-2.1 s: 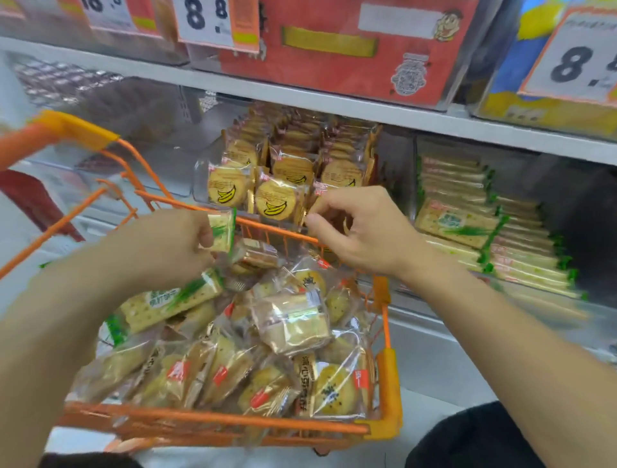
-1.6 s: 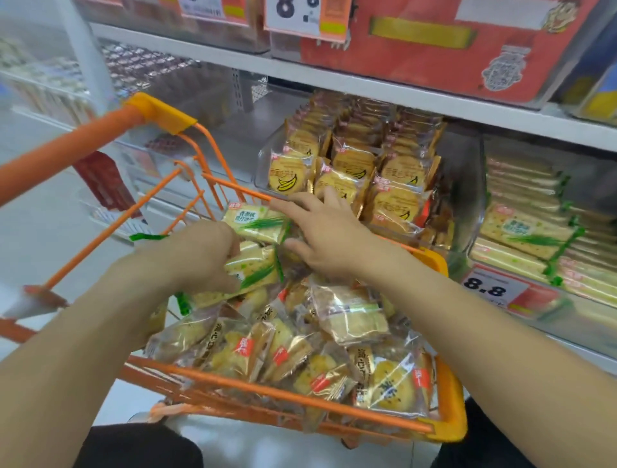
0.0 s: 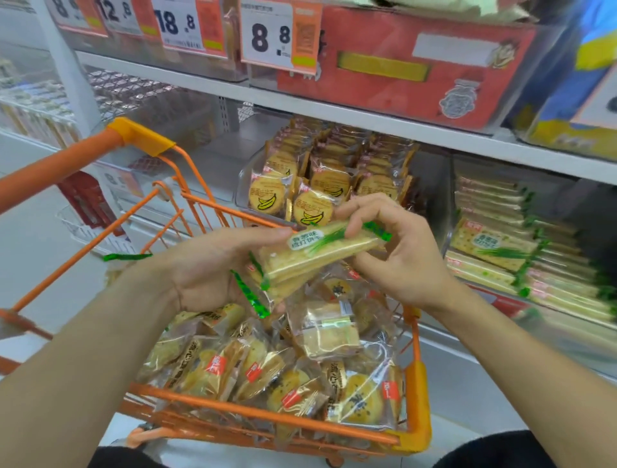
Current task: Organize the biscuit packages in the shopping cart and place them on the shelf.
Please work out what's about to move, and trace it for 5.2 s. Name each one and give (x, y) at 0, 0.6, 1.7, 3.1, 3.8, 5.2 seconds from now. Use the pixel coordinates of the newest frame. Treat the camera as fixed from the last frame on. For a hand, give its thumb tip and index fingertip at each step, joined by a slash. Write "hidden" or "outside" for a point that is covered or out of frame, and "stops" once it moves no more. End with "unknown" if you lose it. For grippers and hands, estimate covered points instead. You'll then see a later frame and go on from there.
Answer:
green-edged biscuit pack: (318, 249) (357, 273) (489, 242) (486, 241) (494, 250) (494, 250)
green-edged biscuit pack: (289, 281) (359, 293) (487, 252) hidden (488, 265) (488, 265)
green-edged biscuit pack: (206, 295) (206, 295) (206, 295) (206, 295) (206, 295) (236, 287)
green-edged biscuit pack: (123, 272) (123, 272) (123, 272) (123, 272) (123, 272) (140, 312)
left hand: (287, 233)/(299, 248) (377, 230)/(362, 241) (449, 308)/(460, 262) (451, 302)/(459, 262) (248, 254)/(251, 252) (149, 266)/(166, 243)
right hand: (345, 251)/(348, 237) (377, 309)/(362, 238) (460, 274)/(493, 235) (456, 237)/(458, 214) (324, 245)/(347, 274) (251, 261)/(241, 248)

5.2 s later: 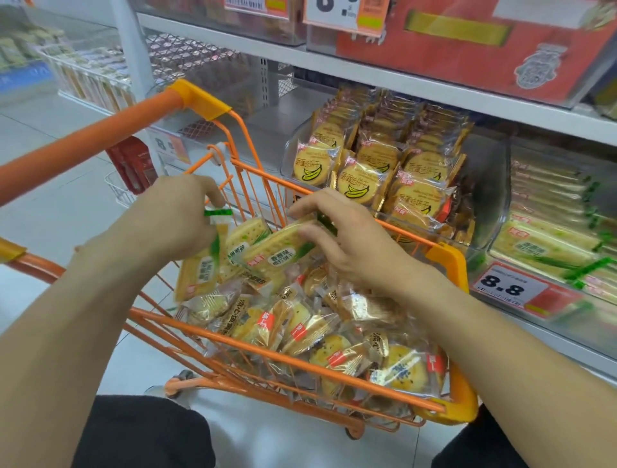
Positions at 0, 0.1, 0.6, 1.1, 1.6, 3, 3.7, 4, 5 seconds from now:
green-edged biscuit pack: (281, 251) (287, 249) (381, 239) (431, 277) (513, 257) (555, 253) (569, 250) (562, 249) (549, 262)
green-edged biscuit pack: (202, 261) (213, 249) (297, 251) (402, 281) (503, 246) (566, 233) (574, 233) (564, 234) (552, 235)
left hand: (204, 223)/(219, 203) (222, 207)/(229, 189) (313, 185)/(304, 177) (456, 207)/(412, 201) (552, 311)/(503, 278) (538, 254)/(559, 213) (601, 279)/(589, 229) (610, 265)/(583, 225) (271, 250)/(241, 218)
right hand: (301, 226)/(291, 212) (308, 212)/(305, 194) (380, 174)/(363, 201) (460, 203)/(445, 220) (546, 191)/(535, 218) (547, 275)/(563, 233) (594, 245)/(576, 233) (616, 211)/(594, 221) (292, 253)/(301, 254)

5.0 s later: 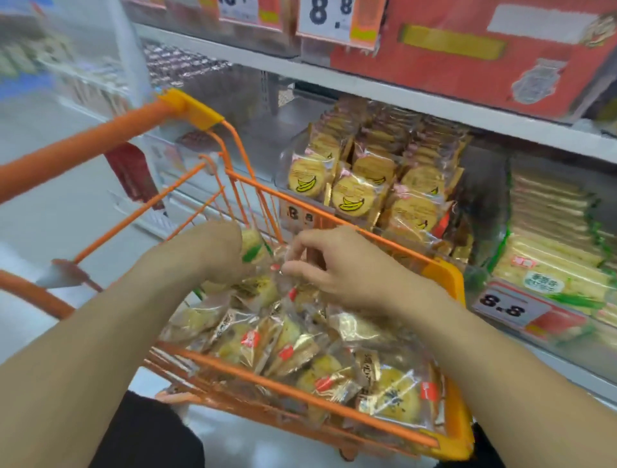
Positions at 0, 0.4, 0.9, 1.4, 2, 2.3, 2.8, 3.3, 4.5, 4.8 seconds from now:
green-edged biscuit pack: (243, 251) (256, 258) (288, 236) (344, 200) (451, 225) (540, 260) (575, 259) (575, 265) (550, 256) (551, 261)
green-edged biscuit pack: hidden hidden (275, 275) (334, 246) (463, 245) (585, 236) (616, 242) (597, 252) (565, 241) (567, 247)
left hand: (263, 263)/(233, 229) (246, 266)/(238, 254) (290, 226)/(303, 216) (324, 234)/(334, 206) (470, 248)/(464, 205) (559, 264)/(569, 223) (578, 264)/(576, 219) (574, 292)/(580, 248) outside/(595, 254) outside/(614, 256)
right hand: (282, 267)/(292, 268) (273, 273)/(278, 273) (283, 222)/(295, 197) (376, 181)/(362, 188) (507, 200)/(493, 199) (575, 290)/(567, 230) (595, 272)/(610, 235) outside/(607, 241) (603, 244)/(605, 240) (610, 256)/(607, 247)

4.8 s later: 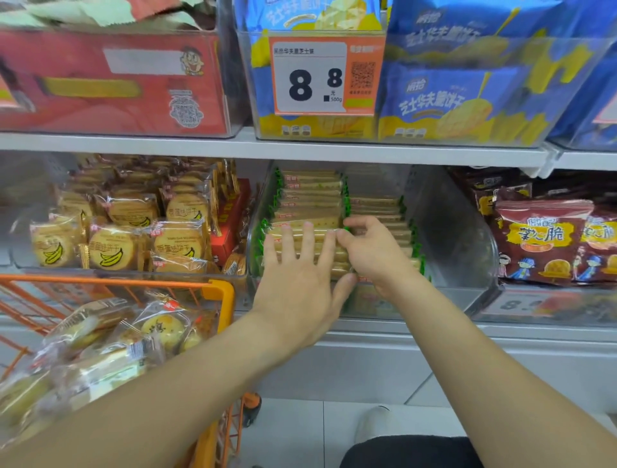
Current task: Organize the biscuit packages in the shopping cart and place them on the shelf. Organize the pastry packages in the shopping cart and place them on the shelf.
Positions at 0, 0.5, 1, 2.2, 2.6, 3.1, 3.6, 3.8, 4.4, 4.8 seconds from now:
orange shopping cart: (77, 386) (77, 386) (77, 386) (77, 386) (77, 386) (77, 386) (77, 386) (77, 386) (77, 386) outside
green-edged biscuit pack: (307, 243) (305, 225) (306, 231) (291, 257) (291, 257) (291, 257) hidden hidden hidden hidden
green-edged biscuit pack: (307, 229) (305, 211) (308, 217) (288, 242) (288, 242) (288, 242) hidden hidden hidden hidden
clear-wrapped round pastry: (101, 378) hidden hidden hidden hidden outside outside outside outside outside
left hand: (354, 272)/(332, 225) (323, 241)/(315, 213) (330, 234)/(321, 214) (246, 283)/(263, 277) (128, 343)/(132, 341) (60, 392)/(79, 343) outside outside outside outside
right hand: (339, 224)/(344, 216) (321, 202)/(309, 207) (342, 217)/(344, 219) (288, 211)/(277, 213) (172, 311)/(164, 314) (74, 329)/(83, 340) outside outside outside outside

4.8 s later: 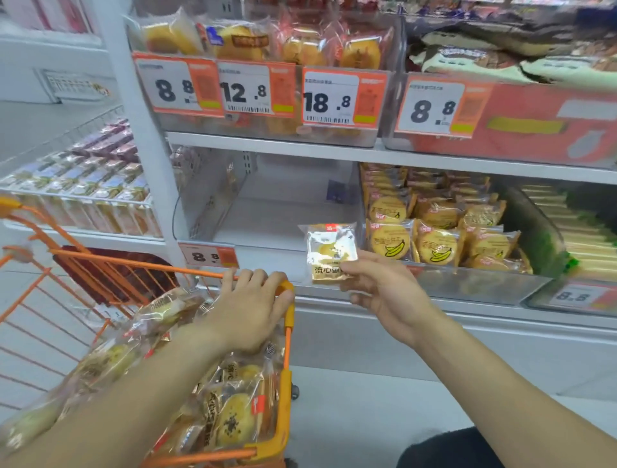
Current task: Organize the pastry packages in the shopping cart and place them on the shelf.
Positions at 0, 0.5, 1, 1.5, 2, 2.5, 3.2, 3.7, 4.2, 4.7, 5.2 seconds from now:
orange shopping cart: (130, 362) (128, 362) (148, 330) (151, 313) (140, 315) (108, 325) (108, 325) (108, 325) (108, 325) (129, 322) (135, 312)
clear-wrapped round pastry: (330, 251) (273, 194) (243, 191) (239, 187) stops
clear-wrapped round pastry: (166, 311) (166, 311) (166, 311) (166, 311) (166, 311) (170, 294) (177, 265) (259, 253) (257, 229) (252, 202) (245, 199)
left hand: (289, 290)/(286, 278) (294, 301)/(286, 284) (258, 251)/(248, 259) (264, 250)/(252, 255) (264, 249)/(255, 257) (200, 258)/(198, 253) (133, 212)/(132, 250) (215, 229)/(217, 235) (237, 215)/(239, 218) (228, 239)/(234, 240) (227, 236)/(231, 238)
right hand: (340, 267)/(341, 258) (275, 216)/(279, 207) (255, 195)/(257, 189) (247, 184)/(251, 191) (265, 199)/(261, 204) (235, 248)/(228, 250) (197, 254)/(206, 239) (249, 237)/(241, 232) (249, 228)/(254, 219) (250, 200)/(258, 187) (243, 206)/(244, 203)

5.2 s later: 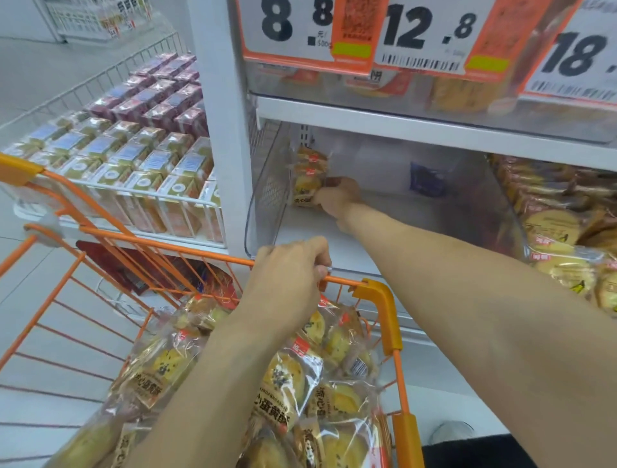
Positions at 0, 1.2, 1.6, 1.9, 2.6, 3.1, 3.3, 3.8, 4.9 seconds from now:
orange shopping cart: (207, 371) (194, 374) stops
clear-wrapped round pastry: (286, 381) (296, 370) (280, 344) (276, 290) (314, 292) (346, 287) (370, 292) (320, 208) (304, 218)
clear-wrapped round pastry: (314, 326) (308, 318) (332, 307) (340, 294) (355, 296) (369, 273) (365, 243) (314, 189) (305, 198)
left hand: (321, 255)/(326, 259) (330, 392)/(286, 309) (302, 345)/(276, 260) (279, 279)/(280, 258) (335, 269)/(304, 248) (384, 268)/(354, 268) (349, 257)/(343, 286) (344, 323)/(303, 274) (254, 268)/(268, 255)
right hand: (313, 196)/(313, 192) (317, 324)/(318, 290) (325, 316)/(326, 285) (348, 264)/(355, 256) (342, 287)/(329, 266) (334, 338)/(343, 260) (355, 326)/(362, 233) (310, 226)/(331, 196) (311, 235)/(323, 231)

